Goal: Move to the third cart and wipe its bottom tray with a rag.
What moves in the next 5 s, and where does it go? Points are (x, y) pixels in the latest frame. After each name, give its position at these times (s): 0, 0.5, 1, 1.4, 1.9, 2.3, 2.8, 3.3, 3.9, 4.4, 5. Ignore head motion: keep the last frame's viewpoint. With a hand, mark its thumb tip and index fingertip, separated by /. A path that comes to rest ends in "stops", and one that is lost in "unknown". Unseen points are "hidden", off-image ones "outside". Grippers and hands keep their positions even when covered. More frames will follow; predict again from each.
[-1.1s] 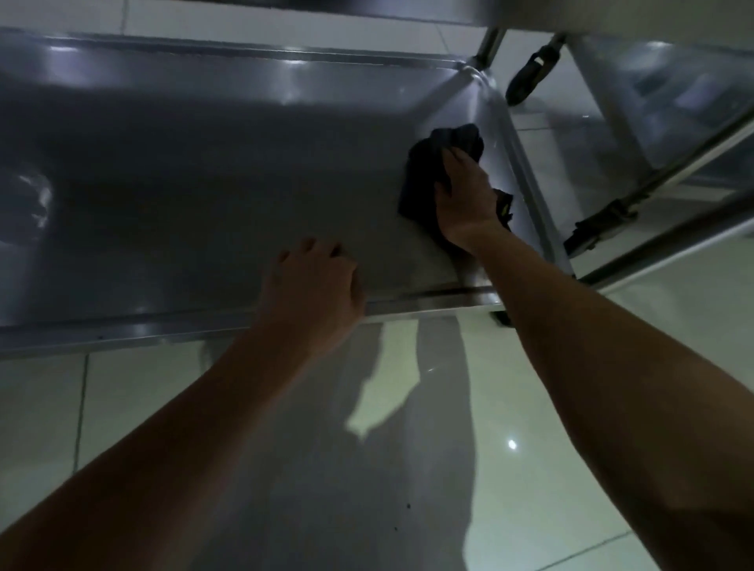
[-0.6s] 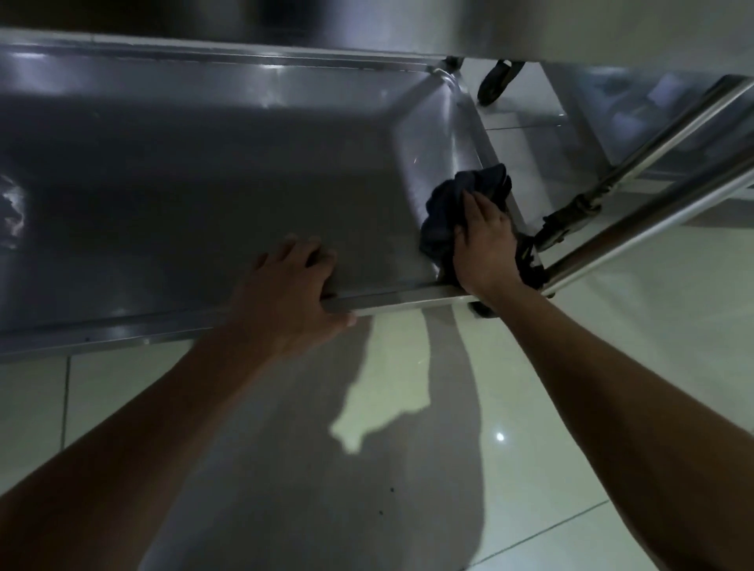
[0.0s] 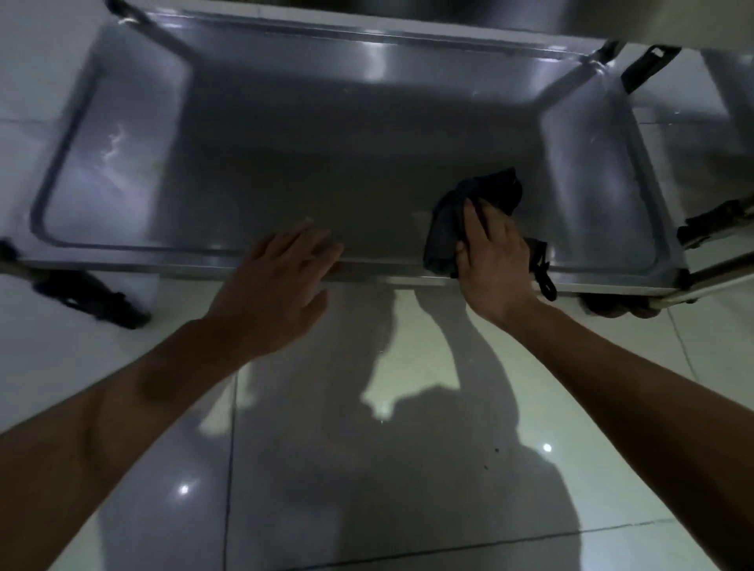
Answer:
dark gray rag: (474, 224) (320, 213) (348, 222) (296, 225) (112, 215) (292, 218) (429, 216) (270, 188) (175, 169) (406, 185) (355, 165)
left hand: (324, 291)/(329, 246) (146, 300)/(147, 256) (180, 320)/(181, 274) (113, 325)/(114, 286) (105, 328)/(113, 295) (163, 301)/(166, 276) (278, 266)/(276, 248) (136, 268)/(144, 258) (143, 264)/(151, 252) (306, 231)/(303, 226) (168, 235)/(160, 226)
right hand: (465, 242)/(473, 204) (308, 235)/(311, 191) (347, 244)/(346, 203) (294, 248)/(288, 208) (114, 244)/(89, 211) (294, 238)/(284, 202) (425, 228)/(425, 191) (265, 201)/(250, 165) (174, 178)/(154, 151) (406, 195)/(398, 162) (346, 169)/(343, 132)

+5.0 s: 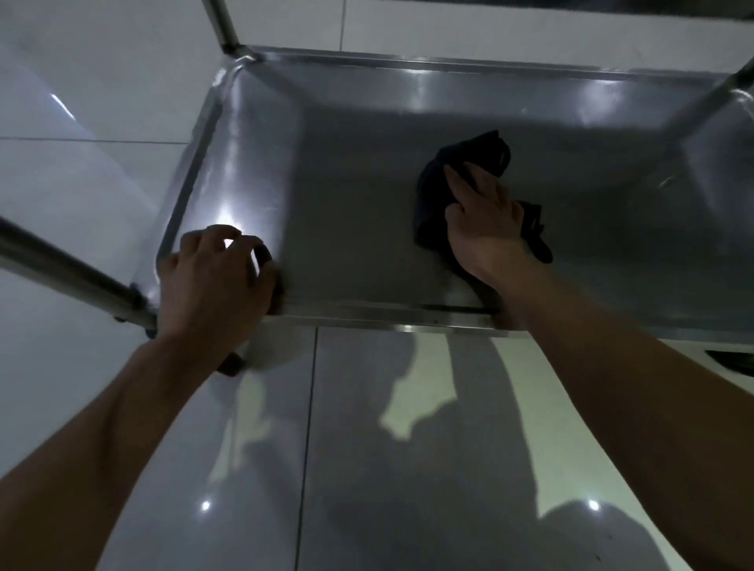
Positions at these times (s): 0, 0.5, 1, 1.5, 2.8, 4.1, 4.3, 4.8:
dark gray rag: (462, 198) (202, 177) (373, 166) (513, 222) hidden hidden hidden hidden
left hand: (267, 265)/(258, 254) (253, 267)/(251, 248) (267, 273)/(258, 265) (442, 343)/(429, 303) unknown
right hand: (454, 202)/(450, 163) (206, 194)/(177, 157) (373, 172)/(362, 138) (507, 236)/(501, 196) unknown

